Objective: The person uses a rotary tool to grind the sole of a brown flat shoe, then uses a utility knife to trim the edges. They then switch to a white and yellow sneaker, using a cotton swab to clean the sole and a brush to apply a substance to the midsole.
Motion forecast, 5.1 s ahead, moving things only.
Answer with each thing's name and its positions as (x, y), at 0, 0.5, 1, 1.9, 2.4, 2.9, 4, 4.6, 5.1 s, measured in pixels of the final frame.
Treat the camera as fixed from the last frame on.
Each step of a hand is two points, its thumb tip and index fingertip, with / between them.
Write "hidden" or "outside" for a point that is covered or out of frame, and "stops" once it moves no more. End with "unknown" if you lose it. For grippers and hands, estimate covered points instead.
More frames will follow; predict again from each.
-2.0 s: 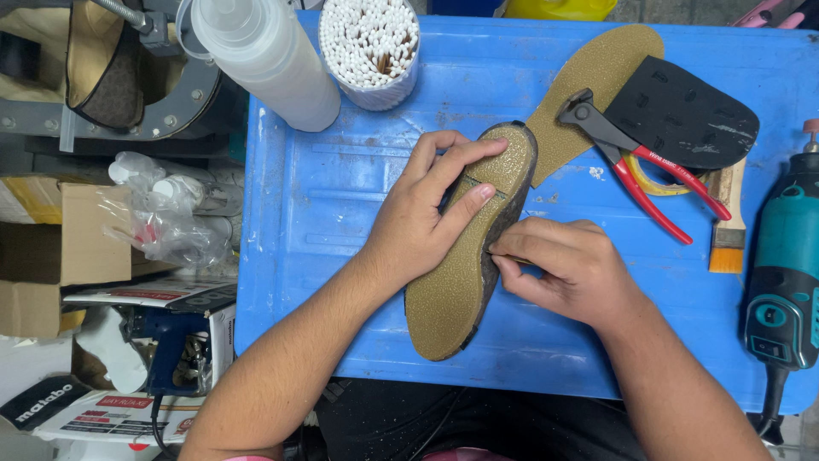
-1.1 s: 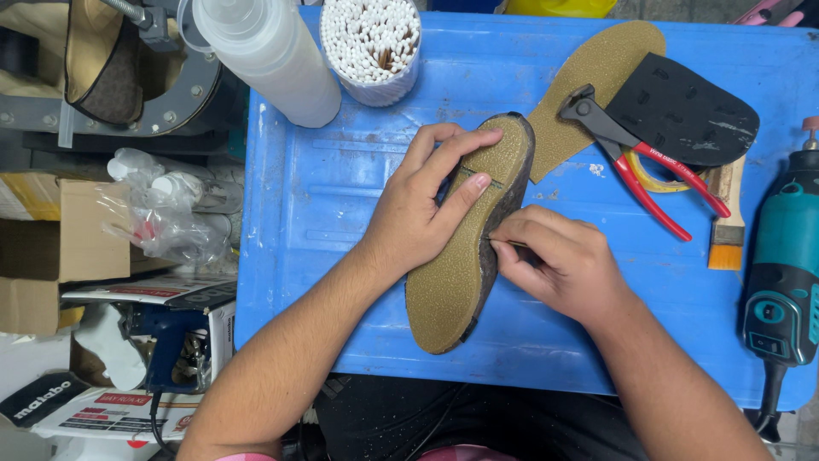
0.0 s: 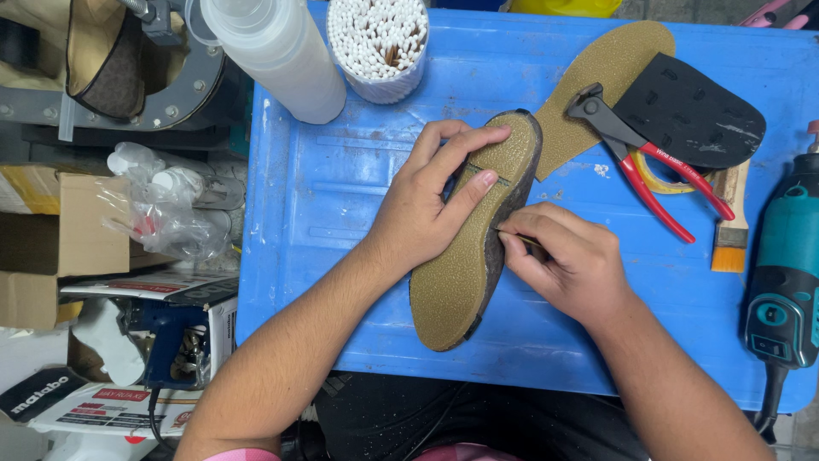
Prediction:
small yellow-handled utility knife: (525, 239) (524, 241) (523, 242) (520, 251) (515, 265) (518, 269) stops
left hand: (492, 178)/(503, 130) (490, 179)/(503, 131) (490, 179)/(503, 131) (493, 179)/(504, 132) (487, 180)/(497, 134) (486, 181)/(495, 133) (506, 204)/(500, 131) (508, 207)/(504, 134) (504, 201)/(497, 129)
right hand: (504, 237)/(506, 226) (504, 238)/(506, 227) (503, 239)/(506, 228) (500, 252)/(499, 239) (501, 270)/(496, 257) (502, 277)/(497, 265) (504, 273)/(496, 258) (503, 275)/(498, 260) (501, 278)/(494, 266)

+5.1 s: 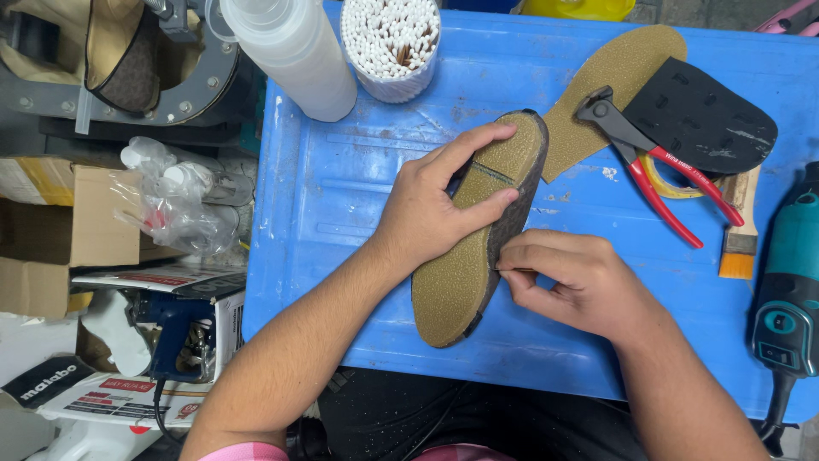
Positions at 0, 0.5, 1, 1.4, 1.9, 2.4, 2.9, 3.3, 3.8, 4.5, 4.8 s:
brown flat shoe with tan sole: (479, 230) (479, 230) (514, 199) (517, 172) (516, 181) (513, 186) (509, 191) (506, 192) (510, 206) (493, 173) (499, 165)
small yellow-handled utility knife: (522, 271) (532, 268) (577, 182) (620, 158) (612, 168) (602, 175) (597, 184) (592, 183) (650, 143) (619, 187) (606, 205)
left hand: (515, 200)/(510, 127) (510, 194)/(502, 122) (482, 166)/(417, 89) (475, 175)/(417, 110) (542, 223)/(541, 210) (536, 242)/(554, 226) (534, 245)/(544, 231) (540, 245)/(550, 179) (543, 243)/(538, 175) (503, 209)/(519, 190) (516, 227)/(539, 195)
right hand: (510, 277)/(503, 265) (517, 272)/(514, 260) (584, 188)/(585, 186) (621, 164)/(625, 163) (611, 176)/(618, 169) (602, 180)/(610, 173) (592, 187)/(602, 178) (595, 184)/(604, 177) (652, 148)/(669, 144) (642, 149)/(673, 132) (638, 176)/(634, 117)

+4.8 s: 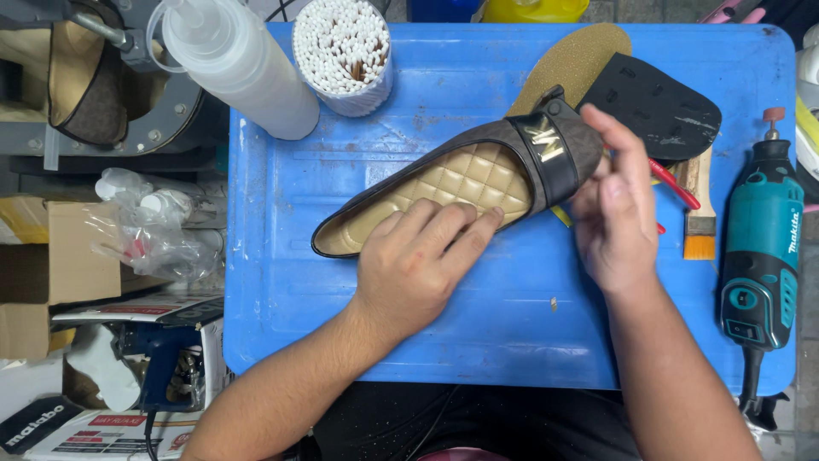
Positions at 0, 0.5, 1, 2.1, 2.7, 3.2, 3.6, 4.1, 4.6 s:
brown flat shoe with tan sole: (458, 183) (542, 179) (608, 254) (526, 226) (453, 272) (328, 354) (302, 351) (365, 285) (380, 268)
small yellow-handled utility knife: (562, 215) hidden hidden hidden hidden hidden (516, 227) stops
white and grey sneaker with yellow tape: (810, 122) (810, 122) (810, 122) (810, 122) (810, 122) (810, 122) (810, 122) (721, 112) (804, 90)
left hand: (476, 242)/(496, 211) (524, 247)/(531, 183) (541, 258)/(528, 242) (502, 198)/(444, 112) (414, 170)/(421, 143) (326, 229)/(353, 218) (391, 316)/(378, 253) (386, 306)/(381, 266) (388, 298)/(388, 261)
right hand: (587, 188)/(580, 132) (559, 227)/(539, 138) (605, 211)/(558, 105) (513, 183)/(508, 132) (470, 228)/(466, 164) (520, 215)/(510, 190) (743, 235)/(734, 203) (728, 123)/(734, 84) outside

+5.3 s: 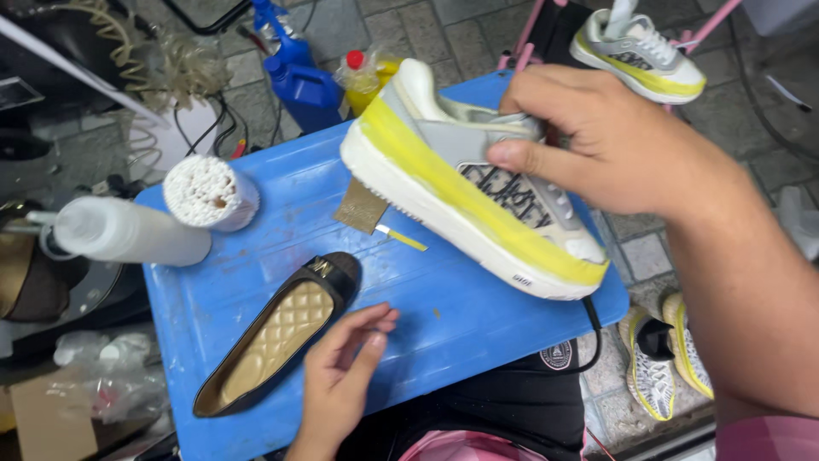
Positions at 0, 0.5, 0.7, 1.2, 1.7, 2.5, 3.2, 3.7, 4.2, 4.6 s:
white and grey sneaker with yellow tape: (473, 186) (331, 219) (323, 214) (342, 229) (359, 238) (355, 222) (359, 233) (365, 238) (347, 236) (312, 229)
left hand: (385, 338)/(386, 304) (407, 337)/(402, 292) (407, 340)/(401, 293) (395, 338)/(386, 284) (391, 320)/(378, 270) (409, 325)/(411, 295) (414, 333)/(414, 304) (413, 334)/(414, 306) (360, 298)/(369, 253) (346, 292)/(337, 246)
right hand: (497, 161)/(518, 133) (393, 198)/(422, 168) (394, 201)/(421, 169) (380, 173)/(418, 155) (382, 157)/(428, 152) (455, 201)/(450, 186) (479, 209)/(469, 196) (481, 200)/(476, 193) (442, 156)/(445, 165) (453, 225)/(431, 168)

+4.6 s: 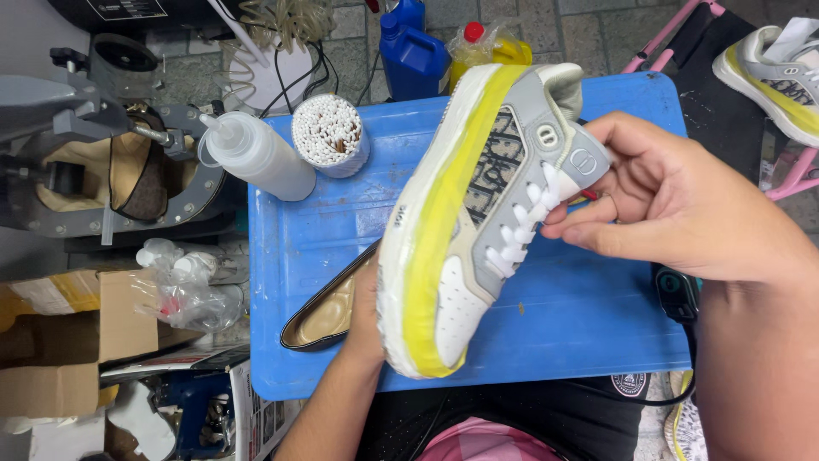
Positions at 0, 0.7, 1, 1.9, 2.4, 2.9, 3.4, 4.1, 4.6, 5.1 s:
white and grey sneaker with yellow tape: (480, 211) (467, 212) (467, 206) (495, 209) (495, 210) (510, 220) (498, 220) (487, 218) (489, 218) (492, 213)
left hand: (432, 281)/(430, 232) (438, 287)/(430, 216) (440, 289)/(435, 229) (448, 294)/(460, 241) (449, 298)/(458, 244) (460, 302)/(470, 246) (456, 302)/(461, 244) (449, 315)/(451, 241) (454, 314)/(448, 239) (465, 322)/(451, 245)
right hand: (575, 232)/(559, 168) (550, 189)/(563, 169) (562, 213)/(544, 164) (555, 194)/(543, 174) (550, 194)/(540, 171) (550, 199)/(543, 182) (546, 199)/(540, 184) (533, 199)/(527, 181) (537, 189)/(526, 180) (549, 188)/(525, 183)

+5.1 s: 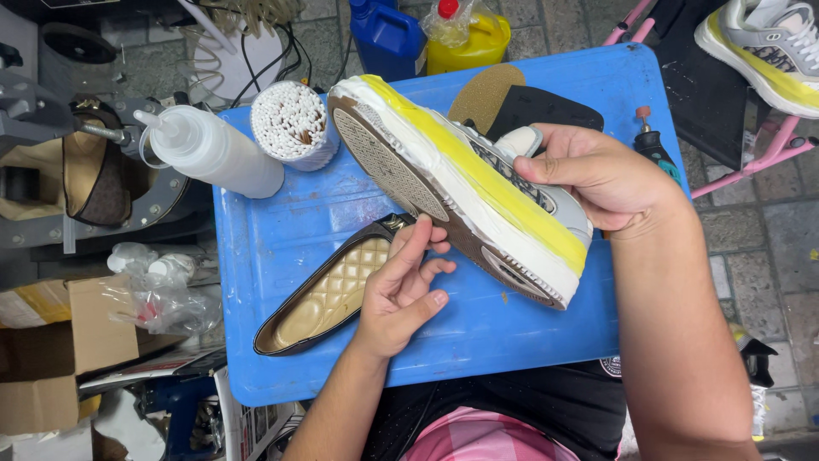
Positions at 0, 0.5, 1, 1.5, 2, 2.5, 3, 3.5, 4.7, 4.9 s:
white and grey sneaker with yellow tape: (467, 190) (478, 201) (493, 224) (495, 225) (495, 222) (500, 218) (497, 215) (498, 217) (496, 227) (497, 228)
left hand: (444, 299)/(429, 224) (423, 280)/(420, 242) (513, 220)/(509, 214) (510, 222)/(503, 210) (500, 229)/(501, 217) (508, 236)/(500, 229) (508, 228)/(501, 224) (505, 230)/(500, 222) (495, 233)/(498, 218) (497, 233)/(500, 218)
right hand: (522, 162)/(500, 158) (529, 169)/(514, 157) (526, 189)/(510, 168) (523, 196)/(506, 171) (525, 198)/(519, 180) (520, 200)/(518, 175) (531, 223)/(523, 177) (544, 253)/(537, 176) (547, 261)/(526, 185) (546, 265)/(523, 188)

